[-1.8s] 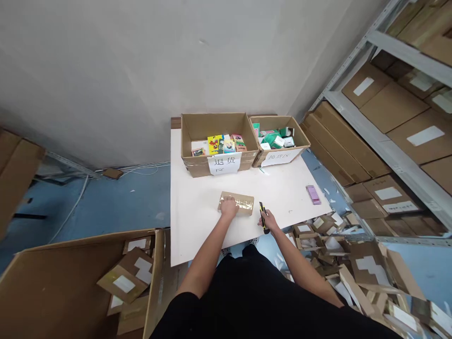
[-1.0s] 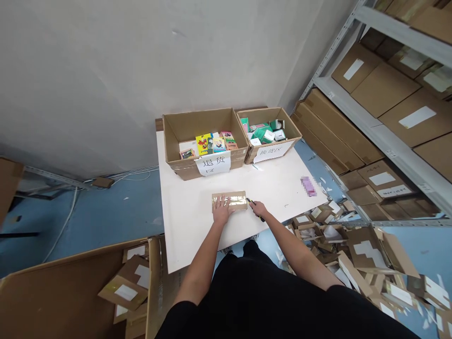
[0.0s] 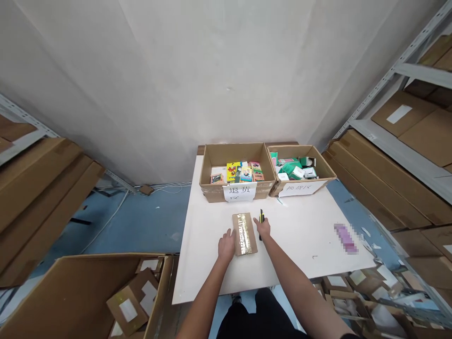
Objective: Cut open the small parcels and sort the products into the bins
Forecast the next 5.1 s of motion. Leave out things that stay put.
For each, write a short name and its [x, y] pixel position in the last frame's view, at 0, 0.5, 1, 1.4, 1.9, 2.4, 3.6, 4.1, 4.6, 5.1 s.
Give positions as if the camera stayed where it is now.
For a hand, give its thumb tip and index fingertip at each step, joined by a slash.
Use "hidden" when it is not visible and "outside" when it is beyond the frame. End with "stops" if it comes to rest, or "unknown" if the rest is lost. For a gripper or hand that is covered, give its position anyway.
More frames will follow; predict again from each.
small taped cardboard parcel: [244, 234] [240, 236] [244, 236] [243, 235] [245, 235] [245, 235] [264, 241] [265, 241] stops
yellow and black utility knife: [266, 242] [264, 229] [274, 244] [271, 243] [284, 260] [292, 225] [296, 227] stops
left hand: [233, 242]/[237, 233] [243, 247]/[243, 233] [247, 247]/[246, 234] [247, 247]/[247, 234] [244, 240]/[241, 229] [243, 235]/[237, 226] [254, 242]/[253, 246] [255, 246]/[251, 238] unknown

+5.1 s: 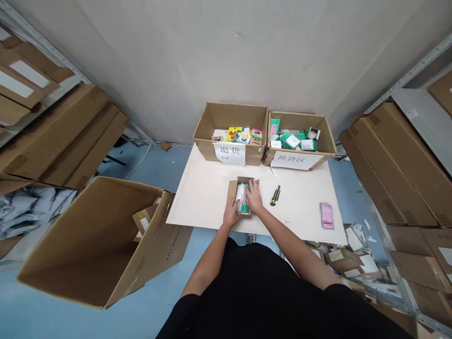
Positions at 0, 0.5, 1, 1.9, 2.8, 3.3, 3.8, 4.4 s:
small taped cardboard parcel: [243, 197] [244, 195] [244, 196] [242, 191] [217, 190] stops
green and white product box: [243, 198] [244, 194] [246, 193] [243, 195] [253, 191] stops
left hand: [240, 217]/[240, 199] [239, 215]/[240, 214] [240, 215]/[240, 215] [238, 210]/[241, 207] [221, 200]/[225, 193] [253, 192]/[256, 183] [253, 183]/[253, 179] [250, 197]/[254, 182]
right hand: [248, 198]/[244, 187] [245, 209]/[238, 194] [252, 190]/[249, 181] [244, 199]/[245, 187] [252, 198]/[255, 184] [256, 198]/[255, 189] [256, 190]/[259, 184] [252, 193]/[255, 188]

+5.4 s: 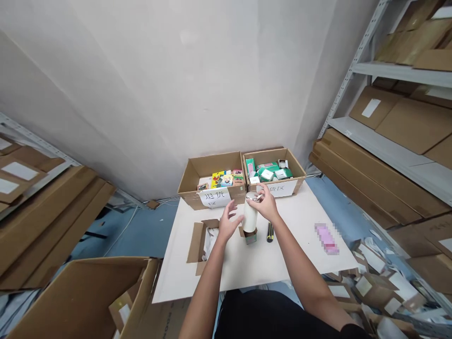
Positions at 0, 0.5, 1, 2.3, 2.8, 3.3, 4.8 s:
white bottle with silver cap: [250, 213] [240, 215] [245, 211] [243, 210] [243, 210] [247, 215] hidden
left hand: [242, 216]/[234, 201] [240, 207]/[226, 189] [249, 205]/[229, 186] [244, 203]/[232, 187] [244, 203]/[232, 188] [250, 206]/[240, 197] [244, 232]/[241, 224]
right hand: [247, 200]/[254, 185] [242, 230]/[245, 202] [244, 225]/[256, 198] [243, 224]/[254, 198] [241, 228]/[254, 200] [244, 230]/[255, 205] [250, 239]/[247, 230]

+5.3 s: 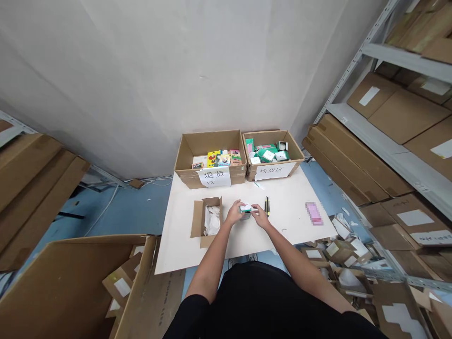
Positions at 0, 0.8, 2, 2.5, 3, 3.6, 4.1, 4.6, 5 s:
small taped cardboard parcel: [209, 220] [209, 220] [209, 220] [209, 220] [208, 222] [226, 212] [316, 220] outside hidden
green and white product box: [246, 211] [247, 209] [268, 150] [268, 150] [268, 150] [268, 150] hidden hidden hidden
left hand: [243, 214]/[245, 206] [244, 213]/[246, 208] [263, 138]/[260, 129] [238, 172]/[237, 164] [208, 238]/[209, 228] [220, 232]/[221, 226] [296, 237]/[297, 237] outside outside
right hand: [252, 212]/[251, 207] [251, 212]/[251, 206] [284, 140]/[286, 132] [252, 174]/[250, 166] [214, 233]/[210, 222] [233, 232]/[231, 233] [312, 247]/[308, 244] outside outside

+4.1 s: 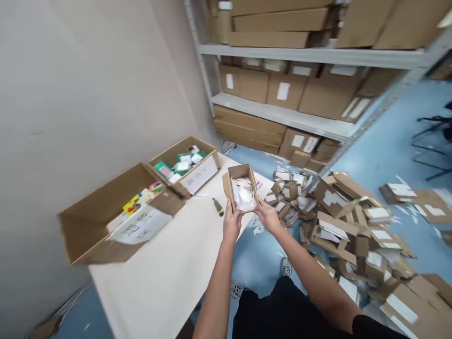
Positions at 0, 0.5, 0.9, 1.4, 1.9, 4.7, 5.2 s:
small taped cardboard parcel: [242, 190] [386, 183] hidden hidden hidden hidden hidden
left hand: [241, 214]/[243, 213] [365, 198]/[367, 197] [385, 191]/[396, 186] [309, 195]/[310, 184] [230, 254]/[224, 239] outside outside
right hand: [255, 210]/[252, 210] [387, 207]/[384, 202] [420, 210]/[418, 200] [321, 190]/[319, 178] [248, 236]/[240, 222] outside outside

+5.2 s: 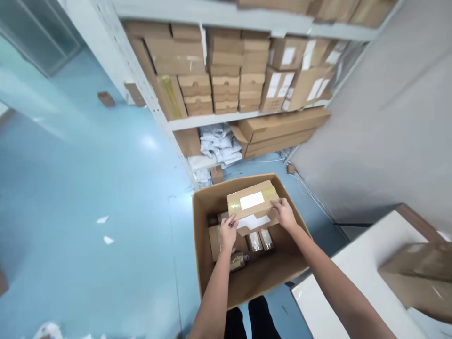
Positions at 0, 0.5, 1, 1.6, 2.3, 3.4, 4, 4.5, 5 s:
larger cardboard parcel with white labels: [254, 208] [367, 271] outside outside outside outside outside outside outside
left hand: [236, 221]/[235, 214] [308, 246]/[310, 236] outside outside outside outside outside outside outside
right hand: [275, 208]/[270, 203] [393, 290]/[386, 270] outside outside outside unknown

